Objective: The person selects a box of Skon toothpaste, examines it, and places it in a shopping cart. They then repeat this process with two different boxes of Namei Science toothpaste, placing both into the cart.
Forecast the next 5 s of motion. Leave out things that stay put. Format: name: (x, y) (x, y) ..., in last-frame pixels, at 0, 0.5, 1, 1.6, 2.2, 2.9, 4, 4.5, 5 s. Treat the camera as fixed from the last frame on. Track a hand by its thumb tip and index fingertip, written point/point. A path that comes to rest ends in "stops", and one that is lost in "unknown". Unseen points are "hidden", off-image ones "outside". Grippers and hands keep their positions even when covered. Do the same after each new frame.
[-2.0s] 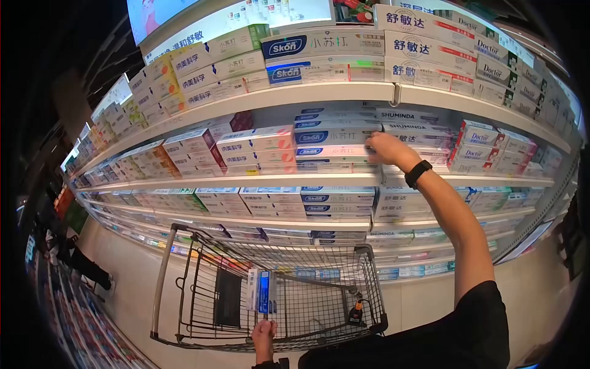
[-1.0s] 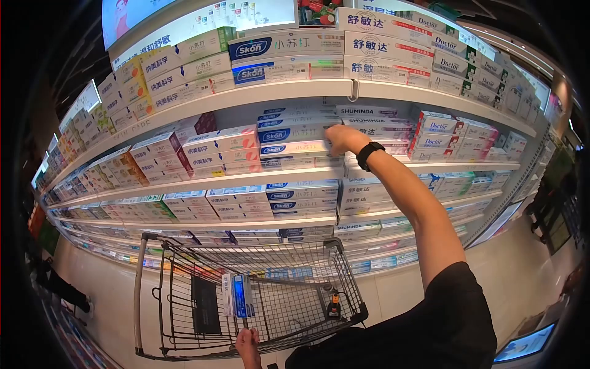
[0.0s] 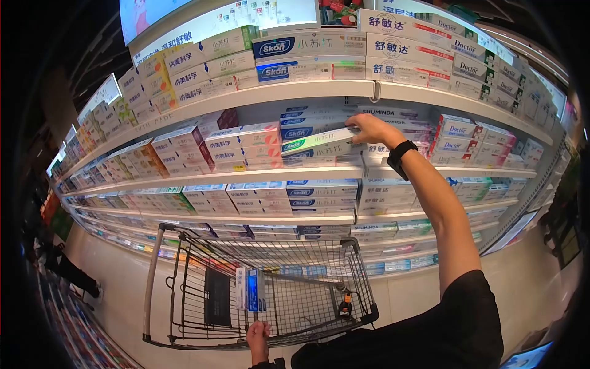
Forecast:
Skon toothpaste box: (319, 139) (321, 135) (333, 139) (325, 288) (295, 297) (283, 308) (275, 313) (270, 309) (273, 308)
left hand: (259, 322)/(261, 321) (260, 323)/(262, 322) (265, 319)/(262, 315) (283, 308)/(268, 281) (244, 293)/(254, 287) (235, 296)/(248, 293) (226, 300)/(239, 293) (223, 309)/(227, 281) (230, 316)/(227, 280)
right hand: (355, 140)/(349, 124) (356, 130)/(347, 112) (376, 140)/(369, 116) (372, 280)/(360, 259) (340, 305)/(342, 271) (321, 323)/(329, 295) (309, 332)/(321, 298) (309, 331)/(325, 292) (315, 328)/(330, 293)

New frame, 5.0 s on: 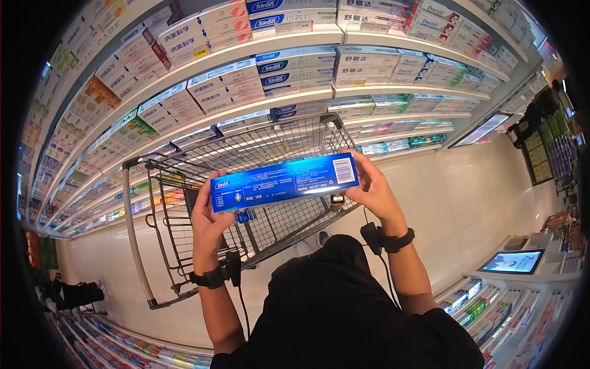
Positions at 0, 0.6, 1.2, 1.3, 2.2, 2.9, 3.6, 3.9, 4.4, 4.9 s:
Skon toothpaste box: (284, 183) (277, 179) (281, 184) (281, 186) (279, 184) (284, 178) (325, 192) (318, 194) (267, 185) (282, 175)
left hand: (234, 213)/(215, 173) (210, 193)/(214, 175) (215, 190)/(225, 182) (215, 187)/(225, 179) (221, 191)/(234, 188) (226, 191)/(241, 197) (317, 229)/(301, 192) (307, 226)/(286, 186) (237, 191)/(249, 187) (248, 200)/(259, 195)
right hand: (343, 193)/(346, 150) (339, 191)/(338, 148) (337, 179)/(338, 154) (335, 184)/(335, 153) (329, 195)/(326, 157) (341, 177)/(337, 149) (339, 153)/(319, 159) (339, 156)/(318, 161) (307, 201)/(298, 168) (291, 193)/(294, 164)

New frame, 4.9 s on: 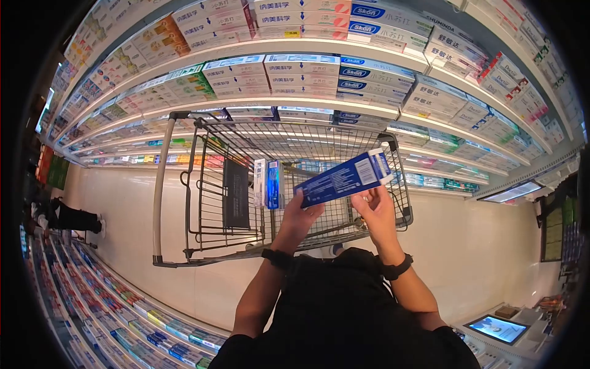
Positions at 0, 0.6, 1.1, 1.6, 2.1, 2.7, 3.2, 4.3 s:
Skon toothpaste box: (343, 179) (287, 180) (271, 183) stops
left hand: (299, 191)/(309, 190) (286, 229)/(277, 222) (287, 228)/(282, 225) (289, 231)/(283, 228) (293, 234)/(284, 237) stops
right hand: (352, 200)/(360, 173) (287, 178)/(292, 176) (269, 180)/(277, 181) (277, 180)/(288, 175) (350, 213)/(350, 209) (374, 214)/(377, 216) stops

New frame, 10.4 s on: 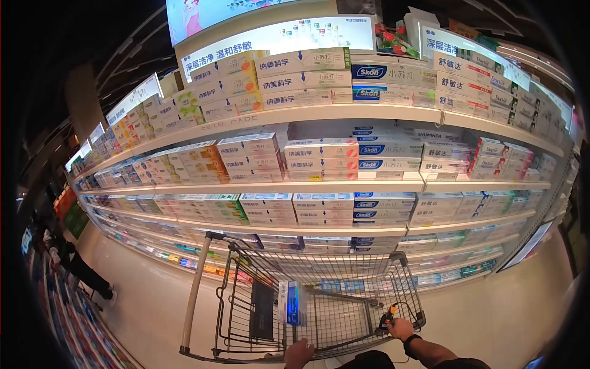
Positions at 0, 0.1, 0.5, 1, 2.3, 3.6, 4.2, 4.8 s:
metal shopping cart: (309, 301) (309, 301) (306, 304) (298, 307) (272, 307) (261, 298) (255, 298) (256, 302)
left hand: (313, 347)/(305, 344) (314, 347)/(305, 344) (313, 346)/(305, 345) (306, 348)/(300, 349) (261, 343)/(257, 342) (245, 331)/(242, 330) (240, 328)/(237, 328) (239, 329)/(237, 328)
right hand: (388, 326)/(393, 326) (389, 326)/(392, 326) (389, 325)/(392, 325) (387, 330)/(389, 330) (349, 333)/(351, 334) (328, 325)/(330, 325) (323, 323)/(326, 323) (323, 327)/(326, 323)

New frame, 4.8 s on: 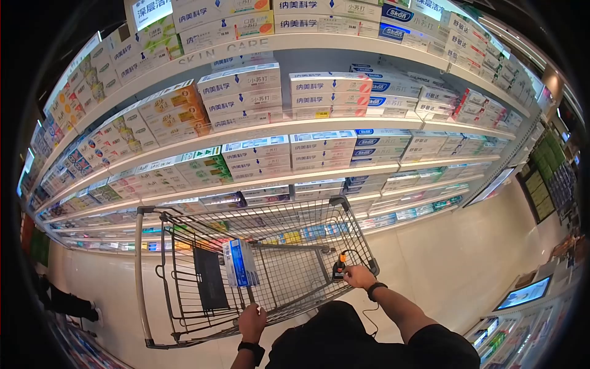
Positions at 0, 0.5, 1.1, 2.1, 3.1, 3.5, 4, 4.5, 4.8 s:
right hand: (345, 277)/(345, 272) (345, 278)/(345, 274) (344, 279)/(346, 276) (342, 275)/(344, 271) (361, 109)/(363, 108) (356, 109)/(360, 109) (359, 106)/(362, 103) (335, 83)/(335, 59) (327, 89)/(322, 67)

